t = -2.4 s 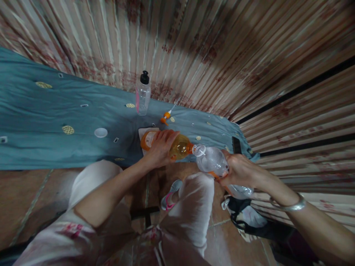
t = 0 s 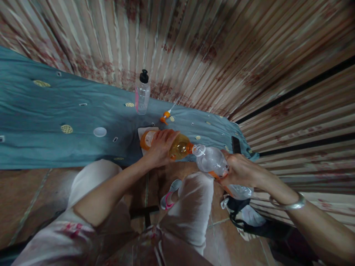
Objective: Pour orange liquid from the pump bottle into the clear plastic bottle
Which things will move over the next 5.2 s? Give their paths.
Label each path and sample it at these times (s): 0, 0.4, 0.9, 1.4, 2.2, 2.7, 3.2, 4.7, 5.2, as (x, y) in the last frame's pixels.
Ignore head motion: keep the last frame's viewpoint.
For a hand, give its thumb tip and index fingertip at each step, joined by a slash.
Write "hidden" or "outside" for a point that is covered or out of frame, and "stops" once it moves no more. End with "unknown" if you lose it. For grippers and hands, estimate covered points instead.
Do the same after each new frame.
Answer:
orange pump bottle without its pump: (165, 144) (165, 144) (165, 144) (165, 144) (165, 145) (165, 144) (166, 144) (149, 116) (154, 119)
large clear plastic bottle with orange label: (221, 168) (221, 168) (221, 169) (222, 169) (222, 169) (222, 169) (222, 169) (189, 148) (184, 138)
left hand: (175, 156)/(180, 133) (176, 156)/(180, 133) (176, 156)/(180, 133) (176, 156)/(180, 133) (176, 156)/(180, 133) (176, 156)/(180, 133) (177, 156)/(180, 133) (158, 127)/(148, 102) (164, 131)/(152, 104)
right hand: (219, 177)/(218, 166) (220, 177)/(218, 167) (220, 177)/(218, 167) (220, 178)/(218, 167) (220, 177)/(219, 169) (220, 178)/(219, 169) (220, 178)/(218, 167) (180, 159)/(187, 153) (175, 147)/(179, 140)

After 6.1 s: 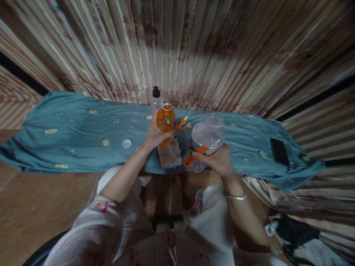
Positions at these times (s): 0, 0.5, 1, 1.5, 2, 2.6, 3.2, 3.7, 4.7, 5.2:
orange pump bottle without its pump: (165, 124) (173, 131) (177, 133) (177, 132) (178, 133) stops
large clear plastic bottle with orange label: (204, 143) (205, 134) (216, 141) (221, 142) (229, 143) (234, 145) (237, 146) stops
left hand: (173, 131)/(161, 109) (180, 141)/(170, 116) (182, 142)/(174, 116) (186, 140)/(178, 116) (187, 140)/(181, 117) (187, 141)/(184, 118) stops
right hand: (192, 154)/(198, 144) (196, 147)/(205, 125) (209, 150)/(214, 134) (213, 148)/(220, 133) (220, 149)/(225, 134) (227, 150)/(232, 136) (231, 151)/(236, 138) stops

